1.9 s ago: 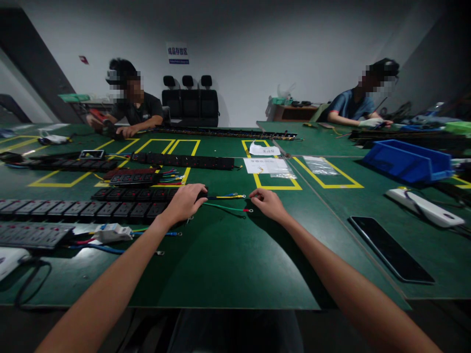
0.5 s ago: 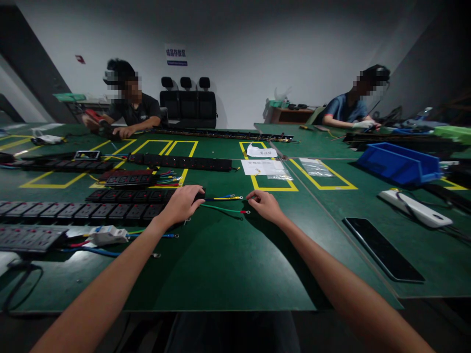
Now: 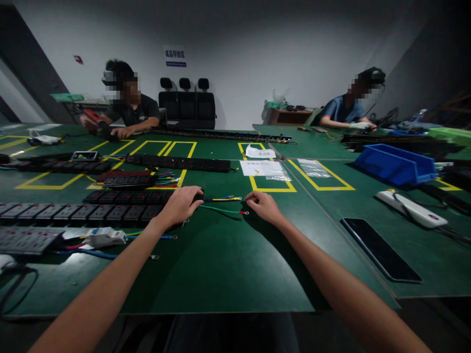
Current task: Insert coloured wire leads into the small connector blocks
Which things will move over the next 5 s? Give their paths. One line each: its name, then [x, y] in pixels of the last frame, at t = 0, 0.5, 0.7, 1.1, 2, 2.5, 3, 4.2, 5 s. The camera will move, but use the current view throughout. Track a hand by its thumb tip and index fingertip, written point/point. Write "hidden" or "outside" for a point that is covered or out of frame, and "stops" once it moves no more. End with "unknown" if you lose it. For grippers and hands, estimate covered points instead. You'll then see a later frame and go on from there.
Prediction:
right hand: [250, 202]/[246, 201] [250, 201]/[246, 201] [250, 201]/[246, 202] [250, 202]/[246, 201] [250, 202]/[246, 202] [249, 202]/[245, 202] [249, 202]/[245, 201] [244, 195]/[241, 197] [233, 210]/[228, 190]

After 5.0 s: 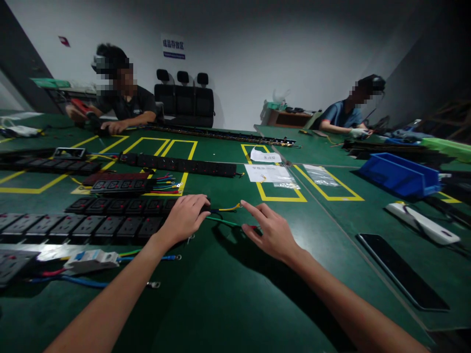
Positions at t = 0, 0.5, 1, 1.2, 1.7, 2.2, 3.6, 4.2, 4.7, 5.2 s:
right hand: [246, 224]/[241, 201] [253, 216]/[250, 211] [256, 212]/[252, 216] [256, 213]/[251, 211] [254, 218]/[250, 219] [255, 219]/[251, 219] [254, 216]/[253, 216] stops

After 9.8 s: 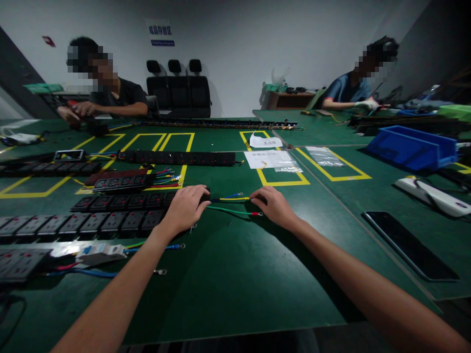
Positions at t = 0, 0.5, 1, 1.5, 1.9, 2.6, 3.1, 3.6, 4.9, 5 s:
right hand: [253, 199]/[252, 200] [252, 199]/[251, 198] [252, 199]/[253, 201] [252, 199]/[253, 201] [252, 200]/[253, 201] [257, 215]/[259, 217] [259, 201]/[258, 203] [258, 201]/[257, 199] [258, 206]/[253, 200] [258, 206]/[253, 200]

